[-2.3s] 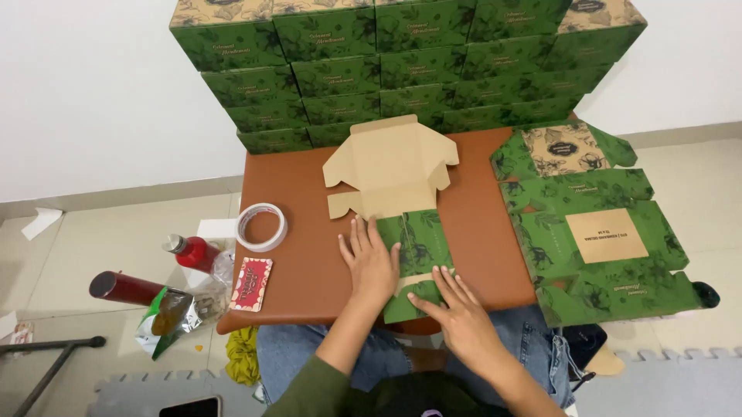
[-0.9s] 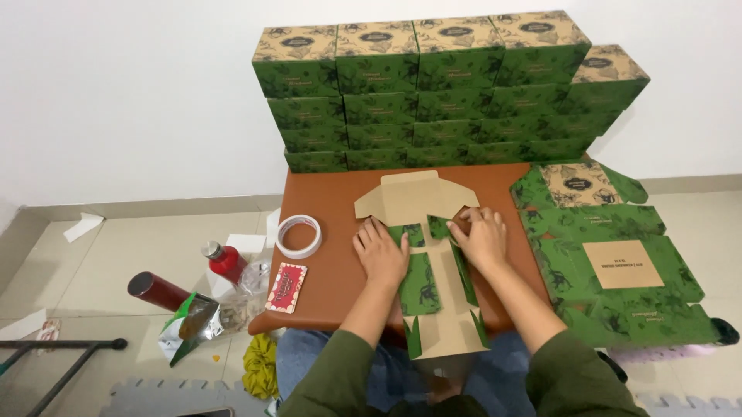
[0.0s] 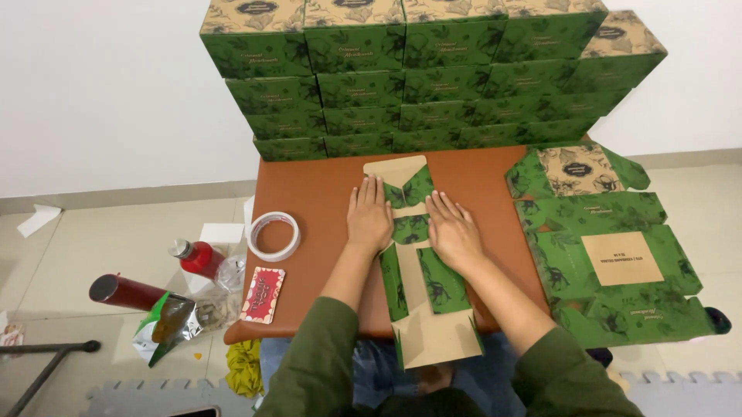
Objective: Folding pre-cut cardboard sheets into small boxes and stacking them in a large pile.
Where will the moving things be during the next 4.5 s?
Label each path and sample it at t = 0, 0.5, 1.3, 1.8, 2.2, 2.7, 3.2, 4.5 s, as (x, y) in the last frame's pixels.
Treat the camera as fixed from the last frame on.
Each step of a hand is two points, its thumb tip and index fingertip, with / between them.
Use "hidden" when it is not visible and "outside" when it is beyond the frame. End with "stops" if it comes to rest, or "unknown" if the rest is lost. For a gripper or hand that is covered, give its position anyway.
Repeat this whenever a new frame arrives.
green and brown folding cardboard box: (417, 255) (420, 250) (426, 273) (419, 267) (416, 266) (415, 264) (410, 264) (427, 249)
left hand: (389, 204)/(379, 179) (384, 202)/(381, 178) (373, 285)/(351, 249) (445, 303)/(448, 303) (446, 300)/(448, 300) (451, 305)/(459, 303) (450, 309)/(459, 307) (424, 361)/(419, 321)
right hand: (432, 222)/(428, 200) (436, 168)/(426, 154) (534, 338)/(534, 317) (503, 316)/(497, 310) (487, 312)/(487, 314) (490, 317)/(491, 321) (481, 323)/(481, 326) (457, 368)/(439, 367)

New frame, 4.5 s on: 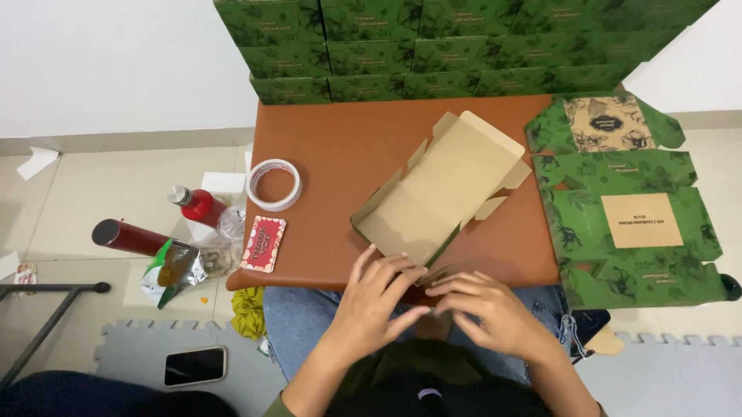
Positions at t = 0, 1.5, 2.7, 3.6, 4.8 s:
left hand: (426, 309)/(423, 269) (404, 272)/(400, 268) (414, 270)/(406, 272) (397, 243)/(405, 227) (289, 240)/(281, 222)
right hand: (459, 318)/(441, 316) (491, 249)/(487, 223) (425, 251)/(425, 257) (437, 259)/(434, 252) (451, 283)/(435, 262)

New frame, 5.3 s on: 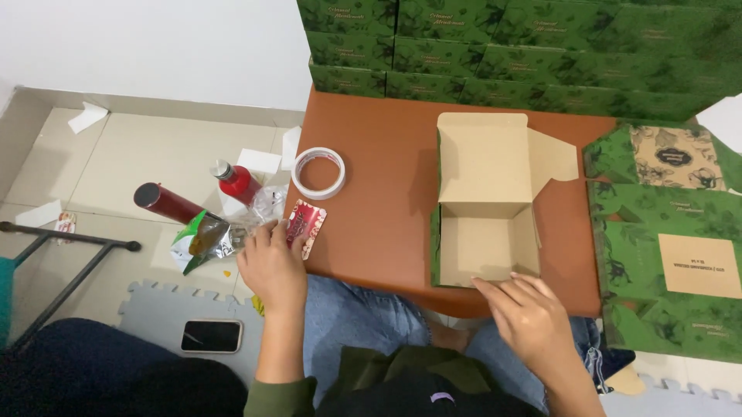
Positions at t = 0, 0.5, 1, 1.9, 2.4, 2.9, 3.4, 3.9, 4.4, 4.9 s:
green and brown folding cardboard box: (487, 208) (496, 204) (496, 204) (498, 206) (503, 227) (501, 238) stops
red patterned card: (304, 227) (434, 254) (496, 230) (500, 234) (500, 234) hidden hidden hidden hidden hidden
left hand: (300, 236)/(282, 221) (410, 253)/(410, 246) (470, 213)/(475, 217) (474, 212)/(475, 213) (460, 205)/(429, 160) (437, 245)/(435, 200) (442, 268)/(452, 217) (456, 283)/(458, 262) (455, 276)/(458, 270) (444, 285)/(457, 273)
right hand: (493, 299)/(479, 278) (489, 290)/(498, 247) (514, 241)/(508, 235) (537, 172)/(543, 163) (572, 225)/(594, 179) (562, 257)/(558, 213) (558, 280)/(551, 230) (548, 287)/(555, 259) (547, 285)/(550, 273) (542, 289)/(547, 275)

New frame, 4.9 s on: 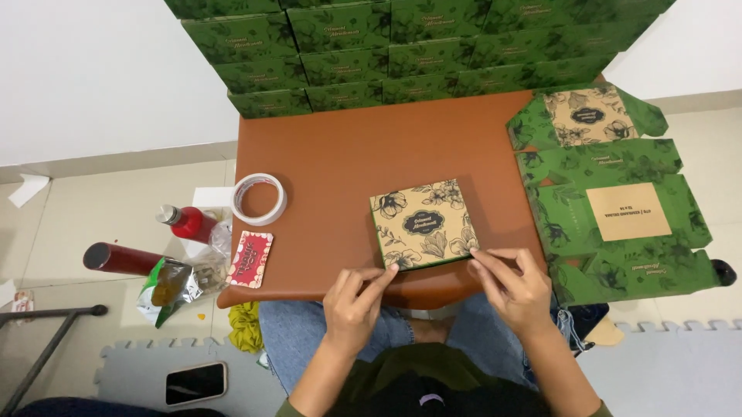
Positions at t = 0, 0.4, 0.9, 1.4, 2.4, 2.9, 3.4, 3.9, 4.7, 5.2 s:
green and brown folding cardboard box: (423, 226) (424, 227) (480, 198) outside outside outside outside outside hidden hidden
left hand: (383, 279)/(391, 265) (381, 279)/(393, 265) (428, 249)/(429, 220) outside outside (407, 242)/(405, 211) (403, 248)/(393, 211) (401, 247)/(393, 211) (563, 260)/(551, 203) (565, 262)/(550, 202)
right hand: (477, 263)/(477, 249) (479, 263)/(475, 253) (511, 250)/(532, 229) outside outside (443, 244)/(444, 211) (420, 242)/(422, 211) (419, 244)/(420, 218) (560, 285)/(589, 244) (585, 273)/(589, 243)

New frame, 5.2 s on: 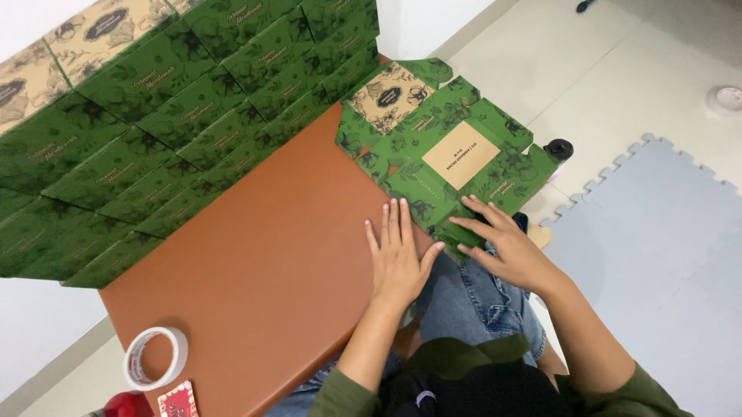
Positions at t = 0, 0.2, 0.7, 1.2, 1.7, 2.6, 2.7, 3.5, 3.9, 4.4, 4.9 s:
green and brown folding cardboard sheet: (445, 146) (444, 145) (462, 123) (309, 296) (292, 282) (276, 278) (280, 272) (271, 266) (277, 265) (279, 266) (274, 279)
left hand: (445, 244)/(404, 203) (444, 244)/(402, 204) (442, 242)/(383, 205) (313, 400)/(298, 353) (266, 357)/(245, 336) (283, 380)/(283, 373) (271, 348)/(268, 353) (267, 338)/(257, 329) (264, 338)/(257, 329) (267, 340)/(261, 329) (323, 387)/(267, 341)
right hand: (461, 247)/(450, 219) (491, 235)/(474, 203) (550, 151)/(539, 140) (400, 290)/(406, 261) (405, 303)/(406, 289) (384, 287)/(383, 281) (364, 267)/(373, 260) (285, 375)/(268, 334) (365, 285)/(360, 245) (286, 370)/(267, 329) (359, 316)/(345, 258)

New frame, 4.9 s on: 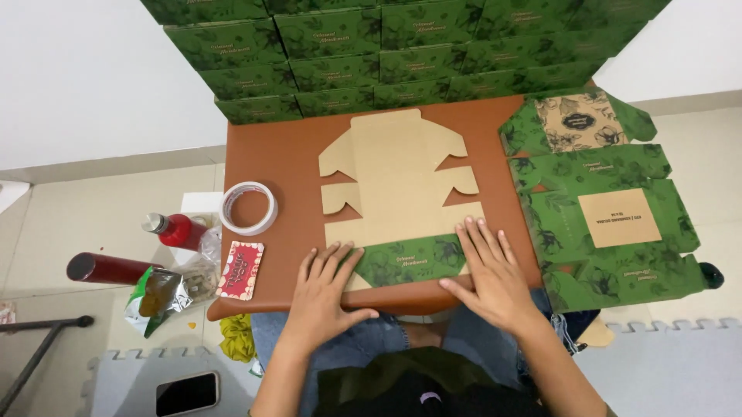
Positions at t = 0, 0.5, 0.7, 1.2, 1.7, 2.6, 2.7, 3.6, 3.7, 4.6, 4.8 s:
green and brown folding cardboard sheet: (400, 203) (417, 228) (414, 220) (415, 216) (411, 216) (409, 215) (411, 216) (399, 235) (396, 235) (394, 232) (393, 229)
left hand: (379, 315)/(359, 248) (345, 261)/(339, 262) (352, 240)/(338, 239) (354, 238)/(332, 231) (352, 238)/(332, 231) (346, 237)/(330, 234) (343, 229)/(330, 224) (398, 242)/(381, 208) (397, 242)/(384, 207) stops
right hand: (443, 280)/(461, 225) (486, 250)/(504, 239) (477, 235)/(501, 205) (368, 266)/(379, 227) (460, 248)/(477, 211) (434, 218)/(435, 189) (461, 227)/(457, 202) (420, 296)/(454, 240) (422, 280)/(448, 231) (438, 273)/(452, 237) (427, 226)/(437, 197)

